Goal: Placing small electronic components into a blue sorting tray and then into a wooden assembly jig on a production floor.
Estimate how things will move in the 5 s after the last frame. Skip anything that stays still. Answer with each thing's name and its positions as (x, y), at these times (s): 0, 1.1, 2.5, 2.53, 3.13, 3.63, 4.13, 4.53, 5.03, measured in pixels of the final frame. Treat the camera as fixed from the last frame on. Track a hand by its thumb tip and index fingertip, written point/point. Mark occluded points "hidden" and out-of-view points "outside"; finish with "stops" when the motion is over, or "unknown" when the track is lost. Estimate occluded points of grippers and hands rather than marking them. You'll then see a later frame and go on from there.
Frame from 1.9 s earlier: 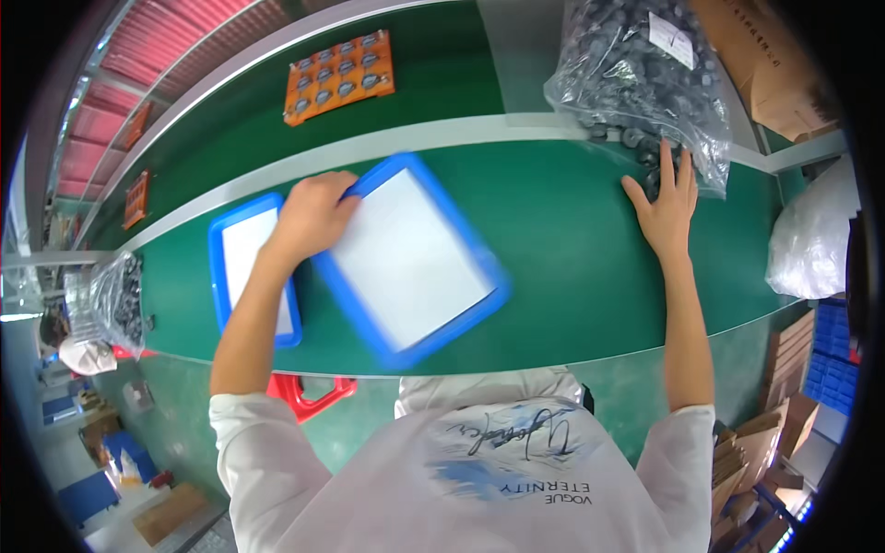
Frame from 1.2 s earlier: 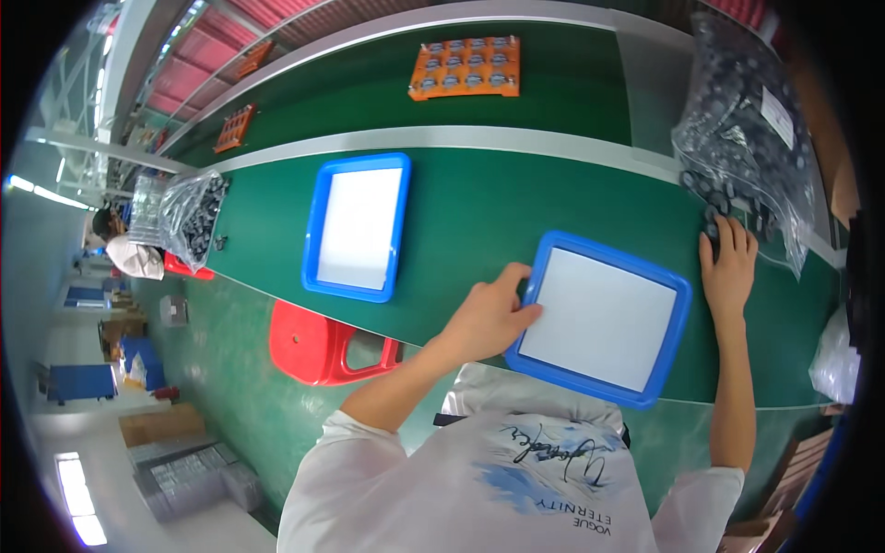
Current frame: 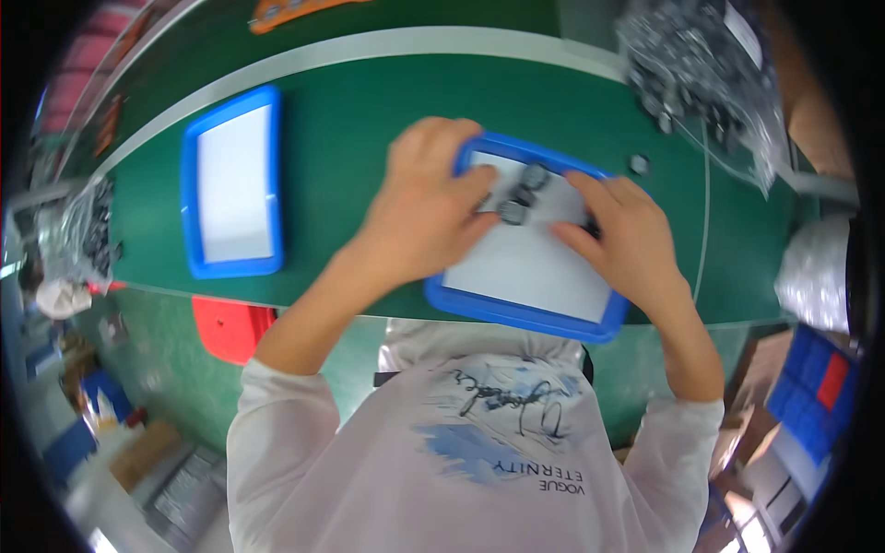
blue tray with white liner: (532, 238) (559, 240) stops
small gray component: (534, 178) (532, 205) hidden hidden (527, 194) (532, 172) (534, 168) (535, 168) (546, 170)
left hand: (474, 212)/(489, 183) (476, 180)/(485, 171) (544, 240)/(537, 227) (544, 242)/(536, 232) (498, 212)/(502, 193) (487, 214)/(495, 195) (491, 217)/(495, 196) (488, 206)/(509, 187) (522, 191)/(539, 173)
right hand: (566, 227)/(572, 175) (541, 210)/(530, 186) (592, 205)/(587, 184) (593, 209)/(587, 189) (551, 235)/(541, 209) (544, 194)/(539, 181) (551, 190)/(544, 178) (552, 195)/(550, 179) (561, 204)/(565, 187)

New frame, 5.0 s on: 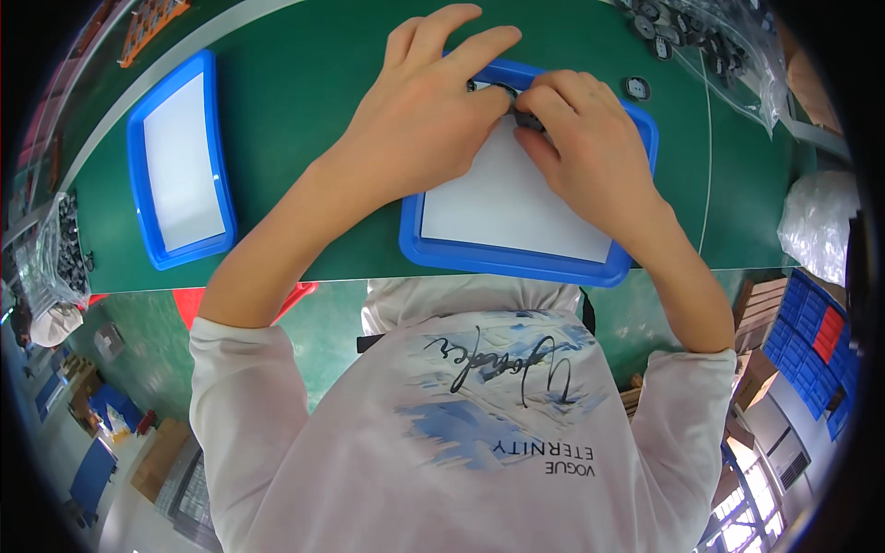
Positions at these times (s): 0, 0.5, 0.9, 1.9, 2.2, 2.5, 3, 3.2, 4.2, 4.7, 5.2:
small gray component: (528, 119) (518, 155) (492, 136) (494, 119) stops
small gray component: hidden hidden hidden (589, 216) (495, 197) (461, 174) (449, 149) (453, 144) stops
small gray component: hidden hidden hidden hidden hidden (536, 190) (488, 154) (486, 149) (501, 152) stops
small gray component: hidden hidden hidden hidden (509, 212) (483, 200) (483, 200) (483, 200) (457, 196) (447, 186) (453, 172)
small gray component: (621, 149) (621, 149) (621, 149) (621, 149) (621, 149) (621, 149) (621, 149) (621, 149) (514, 194) (487, 197) (490, 176)
left hand: (478, 121)/(496, 98) (481, 103)/(473, 96) (439, 127)/(464, 95) (536, 210)/(570, 201) (461, 221)/(478, 206) (443, 202)/(447, 187) (438, 169)/(435, 162) (439, 163)/(442, 152) (434, 216)/(447, 193) (428, 208)/(445, 192) (434, 194)/(446, 177)
right hand: (528, 133)/(530, 112) (525, 166)/(533, 141) (506, 158)/(507, 145) (604, 150)/(595, 120) (537, 203)/(538, 178) (537, 188)/(542, 177) (495, 174)/(502, 146) (492, 165)/(495, 136) (523, 215)/(528, 195) (501, 217)/(502, 210) (491, 204)/(490, 193)

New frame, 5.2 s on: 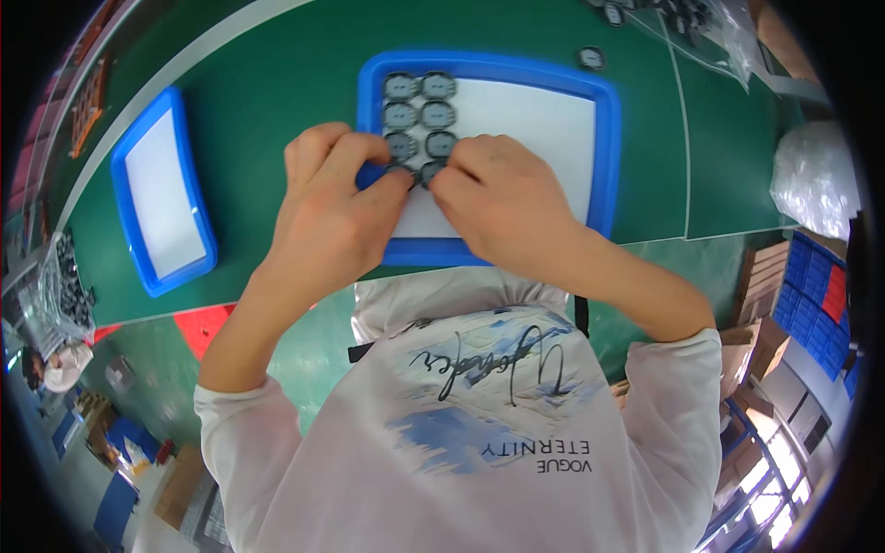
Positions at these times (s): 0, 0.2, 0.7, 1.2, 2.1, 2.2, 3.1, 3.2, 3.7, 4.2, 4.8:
small gray component: (400, 116) (400, 116) (400, 116) (400, 116) (400, 116) (400, 116) hidden hidden hidden hidden (426, 114)
small gray component: (590, 58) (590, 58) (590, 58) (544, 36) (464, 10) (467, 14) (507, 97) (509, 98) (466, 85) (457, 85) hidden
small gray component: hidden hidden (637, 68) (640, 106) (553, 112) (539, 110) (541, 99) (555, 101) (512, 106) (493, 91) hidden
left hand: (391, 199)/(399, 181) (418, 169)/(427, 144) (542, 39)/(533, 27) (537, 61)/(528, 51) (456, 19)/(459, 6) (450, 25)/(458, 10) (476, 107)/(502, 82) (475, 110)/(501, 82) (451, 96)/(465, 74) (450, 97)/(466, 77) (409, 106)/(427, 83)
right hand: (450, 202)/(447, 191) (526, 126)/(526, 99) (612, 63)/(633, 61) (636, 122)/(639, 108) (565, 136)/(567, 117) (551, 134)/(549, 118) (551, 124)/(548, 113) (555, 128)/(556, 112) (520, 132)/(516, 108) (511, 115)/(504, 102) (495, 124)/(476, 114)

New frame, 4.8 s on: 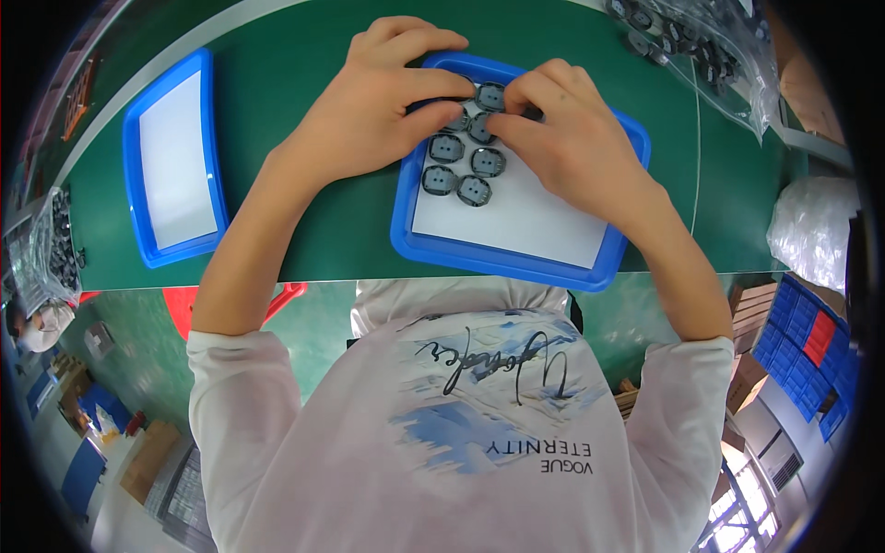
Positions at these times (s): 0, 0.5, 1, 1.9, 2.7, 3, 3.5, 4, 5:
small gray component: hidden hidden (533, 107) (533, 107) (533, 107) (533, 107) (489, 138) (490, 136) (491, 130)
small gray component: hidden hidden hidden (639, 142) (639, 142) (639, 142) (531, 146) (524, 137) (524, 137)
small gray component: hidden hidden hidden hidden hidden (633, 67) (633, 67) (633, 67) (646, 145)
left hand: (438, 108)/(461, 89) (445, 112)/(456, 93) (442, 159)/(454, 135) (446, 367)/(454, 245) unknown
right hand: (519, 140)/(503, 128) (503, 150)/(505, 139) (514, 179)/(505, 163) unknown

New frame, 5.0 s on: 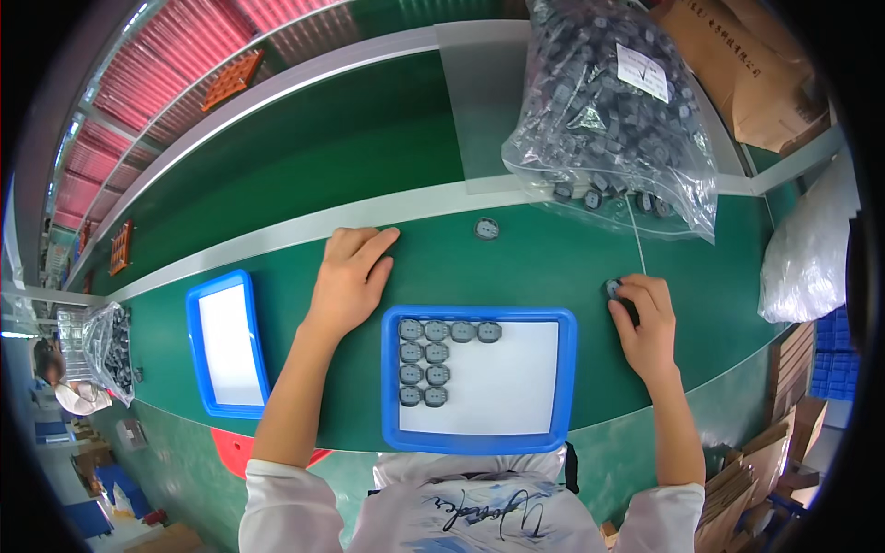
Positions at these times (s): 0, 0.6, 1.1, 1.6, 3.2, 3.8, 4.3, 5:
small gray component: hidden (370, 242) (520, 336) (514, 331) stops
small gray component: (614, 289) (611, 285) (543, 341) (539, 330) stops
small gray component: (487, 228) (487, 228) (487, 228) (487, 228) (464, 349) stops
small gray component: hidden hidden hidden hidden (551, 342) (488, 354) stops
left hand: (384, 262)/(392, 232) (361, 255)/(366, 235) (503, 357)/(512, 350) (483, 281)/(490, 259) (449, 357)/(449, 358) (454, 371)/(462, 358) (492, 334)/(502, 317) (469, 262)/(474, 240)
right hand: (618, 305)/(621, 296) (616, 300)/(619, 293) (559, 362)/(556, 355) (582, 275)/(579, 256) (562, 362)/(560, 357) (508, 376)/(499, 366) (544, 316)/(541, 301) (556, 214)/(571, 194)

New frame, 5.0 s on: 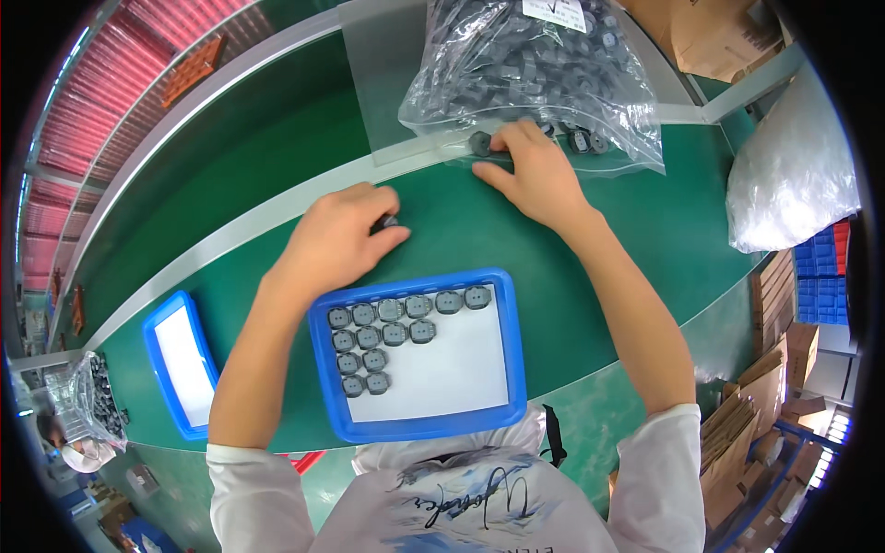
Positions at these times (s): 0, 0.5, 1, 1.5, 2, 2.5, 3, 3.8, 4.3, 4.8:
orange assembly jig: (192, 71) (192, 71) (192, 71) (192, 71) (192, 71) (237, 30) (196, 106) (231, 316) stops
small gray component: (387, 221) (365, 240) (371, 234) (456, 323) (449, 324) stops
small gray component: (481, 142) (530, 219) (539, 270) (479, 320) stops
handful of gray components: hidden hidden hidden hidden hidden hidden hidden hidden (556, 228) (565, 258)
left hand: (394, 236)/(397, 213) (368, 258)/(365, 228) (360, 257)/(366, 246) (439, 352)/(444, 339) (227, 112)/(215, 110) (219, 43)/(230, 19) (153, 140)/(148, 146) (306, 364)/(297, 365) (492, 212)/(507, 188) (477, 187)/(481, 175)
right hand: (484, 170)/(498, 147) (524, 228)/(530, 207) (547, 297)/(548, 285) (499, 342)/(495, 334) (572, 312)/(579, 288) (574, 319)/(598, 300) (556, 220)/(578, 173) (523, 117)/(537, 81) (551, 233)/(553, 205) (608, 176)/(609, 168)

